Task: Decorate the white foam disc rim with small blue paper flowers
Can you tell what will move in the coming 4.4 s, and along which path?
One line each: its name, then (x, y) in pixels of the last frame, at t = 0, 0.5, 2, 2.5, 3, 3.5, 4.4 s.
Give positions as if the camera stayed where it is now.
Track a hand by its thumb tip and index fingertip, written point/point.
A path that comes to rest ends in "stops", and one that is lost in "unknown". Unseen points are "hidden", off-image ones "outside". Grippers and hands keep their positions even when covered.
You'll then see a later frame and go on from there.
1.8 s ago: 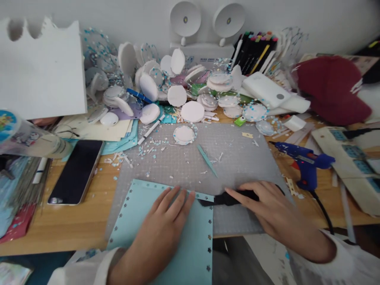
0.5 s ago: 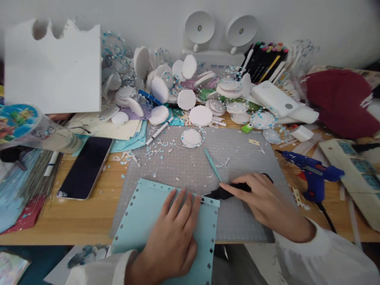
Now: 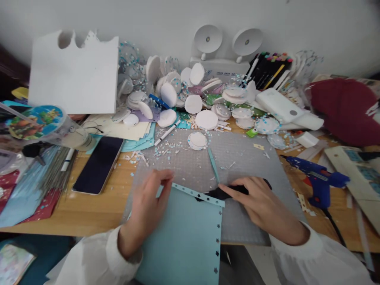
light blue punched paper sheet: (181, 237) (174, 244) (179, 240) (181, 229) (182, 232) (181, 237) (180, 244)
black craft knife: (233, 192) (234, 211) (222, 209) (217, 203) (214, 203) stops
narrow blue punched paper strip: (191, 192) (192, 207) (199, 210) (200, 211) (202, 212) (205, 213) (206, 215)
left hand: (169, 180)/(173, 176) (189, 233)/(193, 201) (192, 238)/(183, 193) (191, 237)/(183, 193) (183, 232)/(184, 193) (185, 234)/(175, 188) (171, 218)/(174, 197)
right hand: (246, 195)/(220, 186) (250, 215)/(222, 203) (240, 218)/(221, 202) (233, 210)/(212, 196) (229, 210)/(210, 196) (228, 207)/(207, 194) (234, 208)/(211, 195)

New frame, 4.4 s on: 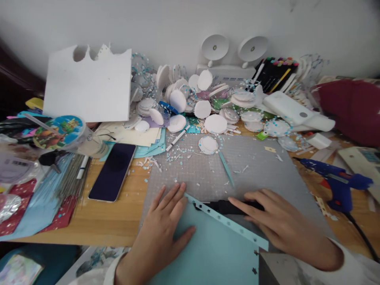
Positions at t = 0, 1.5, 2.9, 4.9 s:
light blue punched paper sheet: (202, 252) (206, 248) (201, 244) (199, 250)
black craft knife: (232, 207) (224, 199) (201, 183) (294, 193)
left hand: (189, 224)/(191, 203) (187, 226)/(192, 196) (188, 230)/(191, 201) (127, 254)/(127, 211)
right hand: (253, 213)/(229, 200) (239, 205)/(220, 193) (212, 191)/(199, 178) (255, 215)/(250, 219)

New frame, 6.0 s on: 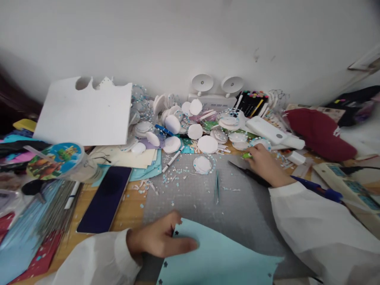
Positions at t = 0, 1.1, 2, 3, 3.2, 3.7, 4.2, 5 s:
light blue punched paper sheet: (217, 260) (226, 269) (212, 242) (209, 242) (209, 241) (208, 244) stops
small green flower punch: (247, 156) (240, 187) (200, 202) (200, 206) (199, 205) (200, 208) (199, 211) (196, 208)
left hand: (199, 247)/(180, 248) (200, 233)/(187, 244) (191, 213)/(185, 227) (192, 210)/(188, 220) (193, 210)/(187, 221) (194, 212)/(186, 223) (206, 233)/(187, 216) (198, 217)/(185, 213)
right hand: (249, 156)/(246, 154) (231, 198)/(234, 179) (200, 215)/(192, 197) (200, 223)/(190, 198) (198, 222)/(190, 199) (197, 226)/(191, 207) (195, 223)/(192, 211) (190, 217)/(189, 208)

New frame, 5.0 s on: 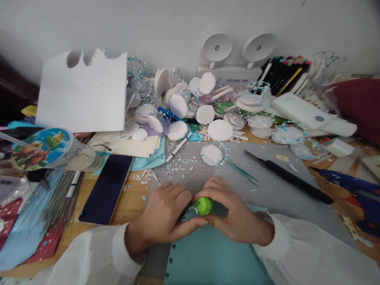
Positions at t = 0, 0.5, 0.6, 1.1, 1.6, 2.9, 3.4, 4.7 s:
light blue punched paper sheet: (215, 253) (215, 249) (215, 250) (216, 258) (214, 257) (211, 254) (212, 255) (218, 269)
small green flower punch: (204, 207) (208, 201) (208, 201) (205, 216) (204, 211) (206, 207) (209, 206) (208, 202)
left hand: (206, 219)/(190, 210) (192, 198)/(186, 209) (192, 200)/(187, 209) (215, 240)/(194, 216) (203, 215)/(190, 212) (199, 205)/(190, 210) (194, 197)/(184, 208) (189, 203)/(184, 211)
right hand: (196, 218)/(195, 206) (202, 216)/(199, 198) (202, 216)/(200, 199) (200, 223)/(201, 216) (196, 230)/(197, 211) (198, 220)/(200, 204) (203, 216)/(204, 205) (203, 214)/(201, 199)

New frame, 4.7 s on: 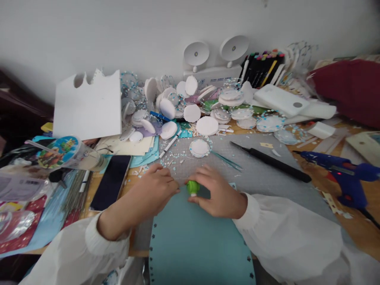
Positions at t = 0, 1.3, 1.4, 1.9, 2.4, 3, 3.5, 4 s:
light blue punched paper sheet: (199, 239) (182, 236) (181, 237) (185, 243) (184, 242) (177, 240) (175, 243) (179, 243)
left hand: (176, 189)/(172, 196) (173, 187)/(172, 194) (171, 185)/(170, 195) (194, 202)/(188, 185) (196, 206)/(184, 193) (190, 216)/(176, 185) (196, 210)/(182, 189) (194, 208)/(182, 187)
right hand: (189, 198)/(187, 186) (187, 199)/(185, 187) (187, 199)/(185, 186) (187, 198)/(190, 191) (190, 199)/(189, 192) (187, 202)/(186, 188) (191, 200)/(191, 193) (189, 198)/(189, 190)

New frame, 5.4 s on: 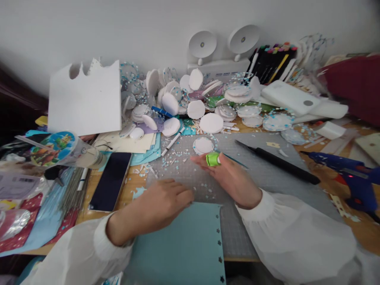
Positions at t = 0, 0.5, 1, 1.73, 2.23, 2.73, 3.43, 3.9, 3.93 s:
light blue punched paper sheet: (178, 247) (180, 279) (187, 264) (227, 270) (199, 264) (188, 260) (182, 229) stops
small green flower punch: (213, 160) (208, 172) (214, 180) (255, 217) (243, 199) (232, 197) (210, 163) (197, 186) (196, 186)
left hand: (188, 202)/(187, 207) (192, 241)/(187, 245) (192, 221)/(189, 222) (196, 187)/(192, 186) (156, 192)/(156, 197) (64, 265)/(78, 259) (189, 192)/(188, 191) (188, 198)/(188, 199) (188, 199)/(188, 199)
right hand: (218, 154)/(202, 159) (203, 172)/(202, 180) (205, 193)/(204, 184) (271, 276)/(249, 241) (239, 231)/(240, 210) (216, 214)/(224, 204) (206, 174)/(203, 162) (195, 200)/(190, 185) (194, 201)/(190, 186)

